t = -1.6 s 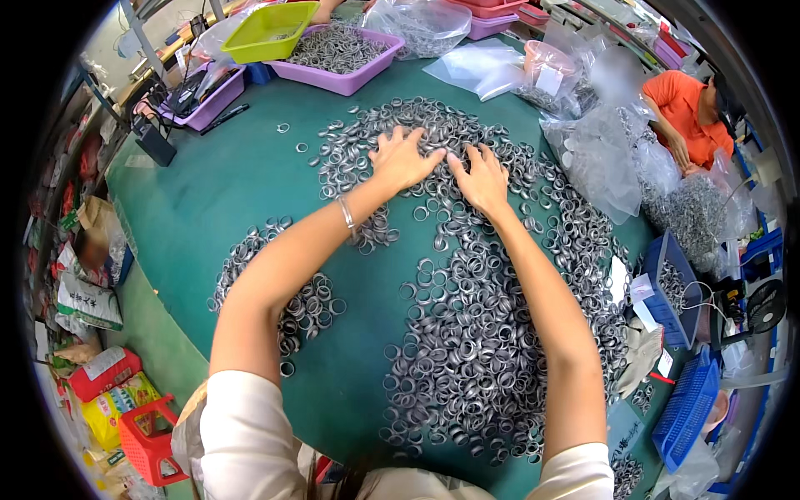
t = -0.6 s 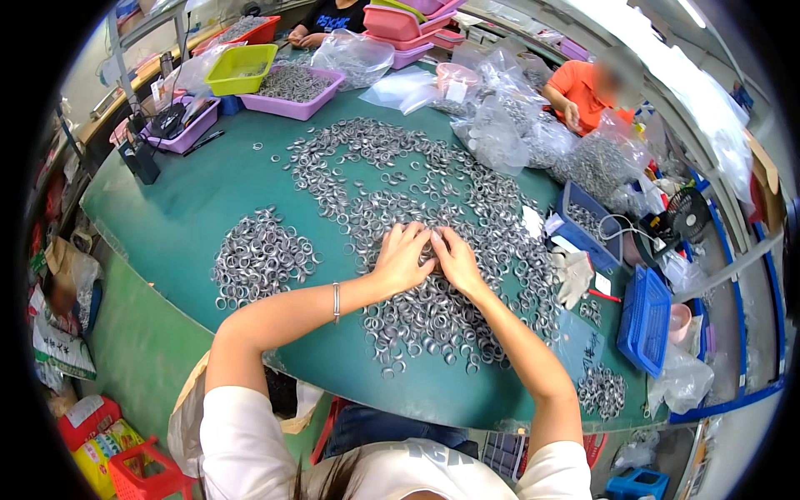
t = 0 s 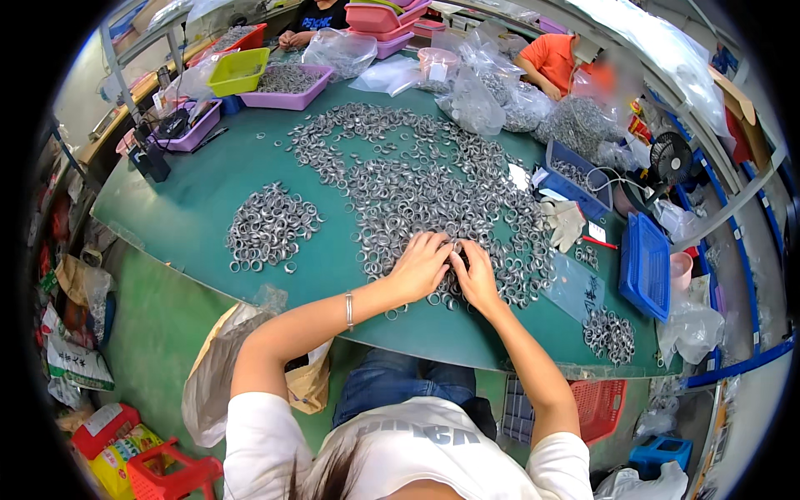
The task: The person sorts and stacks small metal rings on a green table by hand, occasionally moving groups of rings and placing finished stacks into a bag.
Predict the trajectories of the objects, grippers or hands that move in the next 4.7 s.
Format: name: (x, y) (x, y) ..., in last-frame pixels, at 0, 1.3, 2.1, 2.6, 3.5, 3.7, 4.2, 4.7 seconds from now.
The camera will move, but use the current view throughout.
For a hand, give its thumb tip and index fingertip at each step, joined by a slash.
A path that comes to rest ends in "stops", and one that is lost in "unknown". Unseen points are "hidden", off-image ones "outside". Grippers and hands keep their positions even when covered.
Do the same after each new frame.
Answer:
stack of metal rings: hidden hidden (462, 323) (446, 335) (437, 347) (437, 352) (442, 346) (434, 350)
right hand: (452, 256)/(456, 243) (460, 257)/(466, 242) (475, 319)/(458, 334) (441, 342)/(448, 337) (474, 290)/(482, 271) (484, 286)/(488, 276) (484, 321)/(479, 313) (483, 325)/(480, 327)

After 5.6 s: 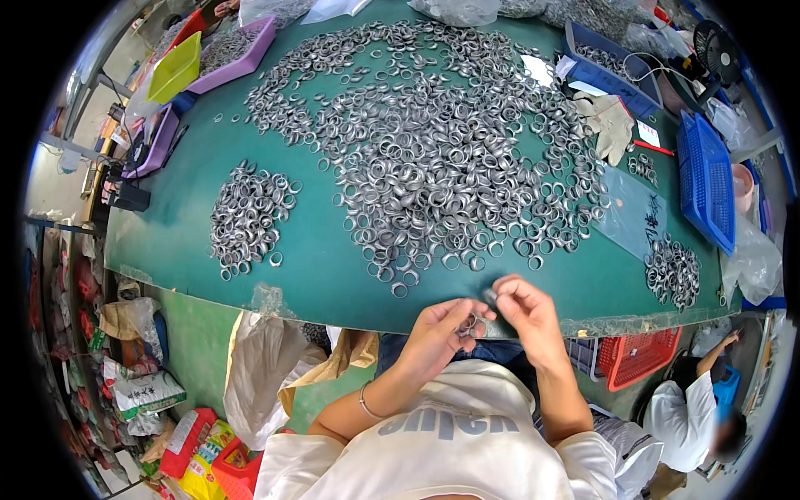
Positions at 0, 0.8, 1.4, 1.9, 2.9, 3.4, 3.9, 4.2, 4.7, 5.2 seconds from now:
stack of metal rings: (470, 325) (465, 311) (478, 325) (477, 323) (476, 321) (499, 303) (500, 305) (499, 313) (504, 300) (490, 304)
left hand: (465, 298)/(485, 305) (480, 313)/(490, 289) (487, 333)/(498, 304) (474, 305)/(486, 290) (489, 305)/(503, 290) (505, 298)/(517, 290) (511, 300)/(522, 287) (509, 301)/(520, 293) (523, 306)/(525, 281) (508, 293)/(517, 280)
right hand: (491, 303)/(494, 305) (493, 316)/(494, 308) (495, 336)/(500, 321) (530, 291)/(532, 287) (556, 248)/(560, 239) (546, 279)/(546, 276) (548, 282)/(541, 281) (552, 271)/(553, 272) (523, 293)/(519, 296) (543, 262)/(546, 254)

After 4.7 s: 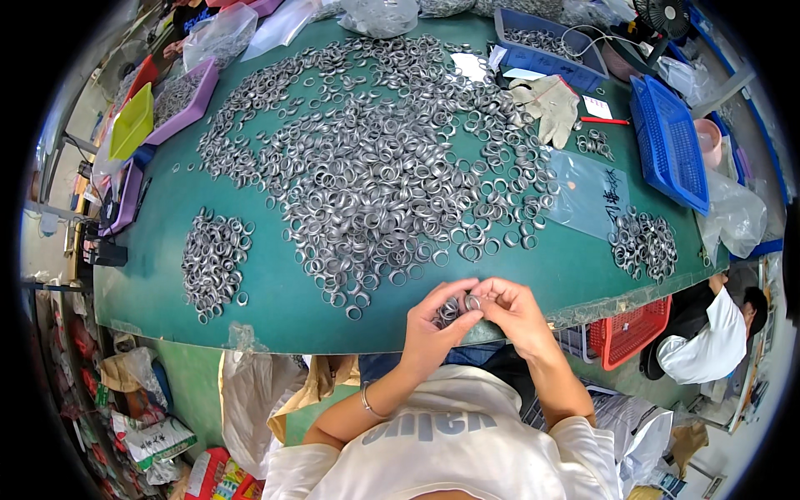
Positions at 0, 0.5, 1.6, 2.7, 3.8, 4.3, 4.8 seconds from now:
single metal ring: hidden hidden hidden hidden (523, 219) (601, 154) hidden
left hand: (475, 311)/(474, 286) (460, 299)/(469, 284) (481, 309)/(482, 286) (466, 287)/(477, 280) (465, 286)/(478, 281) (463, 293)/(476, 283) (450, 290)/(470, 293)
right hand: (475, 298)/(471, 301) (495, 261)/(497, 254) (490, 294)/(488, 299) (514, 247)/(522, 246) (530, 220)/(531, 210) (604, 155)/(607, 151) (561, 185)/(564, 176)

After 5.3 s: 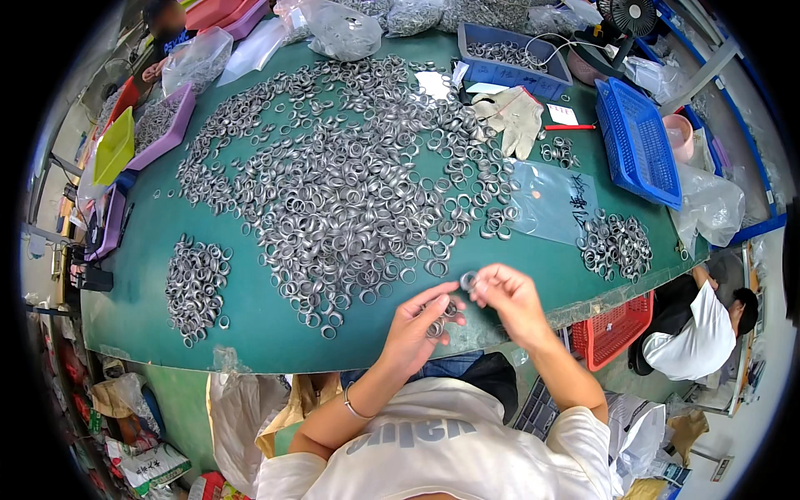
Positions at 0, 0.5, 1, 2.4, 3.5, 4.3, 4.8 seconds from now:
stack of metal rings: (441, 319) (442, 307) (442, 312) (443, 308) (186, 286) hidden hidden
left hand: (444, 296)/(456, 285) (437, 292)/(458, 278) (441, 294)/(459, 284) (435, 291)/(452, 286) (195, 279)/(186, 270) (250, 311)/(215, 276) (230, 304)/(204, 275)
right hand: (474, 287)/(471, 284) (513, 220)/(512, 204) (496, 275)/(488, 272) (468, 306)/(462, 303) (428, 313)/(421, 298) (237, 287)/(245, 252) (199, 277)/(204, 250)

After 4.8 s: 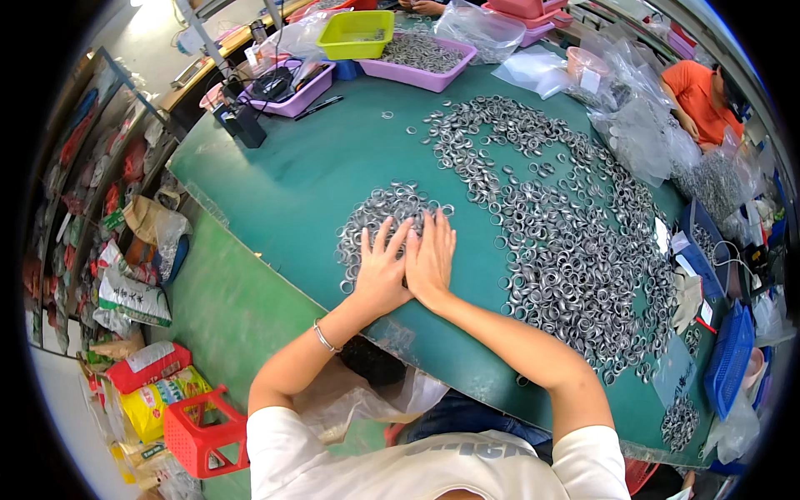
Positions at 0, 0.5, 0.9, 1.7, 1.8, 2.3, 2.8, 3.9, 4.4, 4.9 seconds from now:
small pile of metal rings: (389, 232) (379, 218) (382, 213) (381, 223) stops
left hand: (420, 281)/(418, 238) (400, 259)/(399, 220) (395, 218)/(392, 185) (552, 281)/(547, 247) (553, 289)/(548, 254) (567, 315)/(553, 281) (506, 337)/(493, 309) (587, 400)/(602, 372) (570, 398)/(577, 401) (579, 413)/(587, 399)
right hand: (410, 234)/(428, 213) (404, 208)/(425, 189) (403, 194)/(416, 181) (555, 336)/(562, 316) (560, 337)/(569, 317) (592, 306)/(596, 291) (539, 397)/(545, 367) (620, 378)/(615, 374) (614, 367)/(617, 357) (581, 409)/(572, 406)

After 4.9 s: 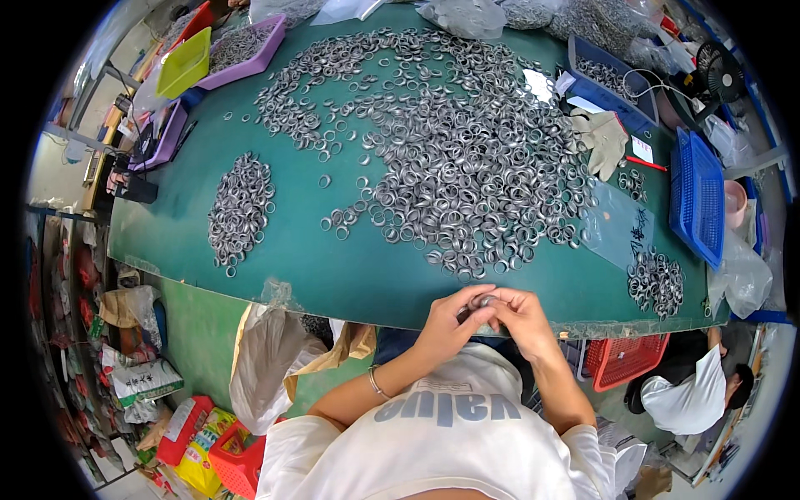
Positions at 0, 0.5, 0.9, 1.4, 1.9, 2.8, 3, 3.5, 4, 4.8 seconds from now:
stack of metal rings: (474, 306) (459, 298) (461, 312) (452, 321) (451, 321) (447, 304) (452, 301) (448, 299) (454, 309) (454, 301)
left hand: (486, 308)/(492, 289) (466, 300)/(473, 285) (469, 295)/(479, 282) (460, 299)/(477, 292) (460, 296)/(479, 297) (463, 297)/(473, 288) (465, 298)/(475, 289) (465, 293)/(471, 277) (460, 296)/(474, 284) (453, 277)/(470, 276)
right hand: (486, 302)/(476, 301) (498, 256)/(504, 254) (502, 253)/(508, 251) (498, 263)/(501, 255) (493, 261)/(496, 247) (485, 279)/(488, 280) (476, 295)/(474, 298) (484, 279)/(483, 277) (490, 235)/(494, 230) (501, 235)/(502, 231)

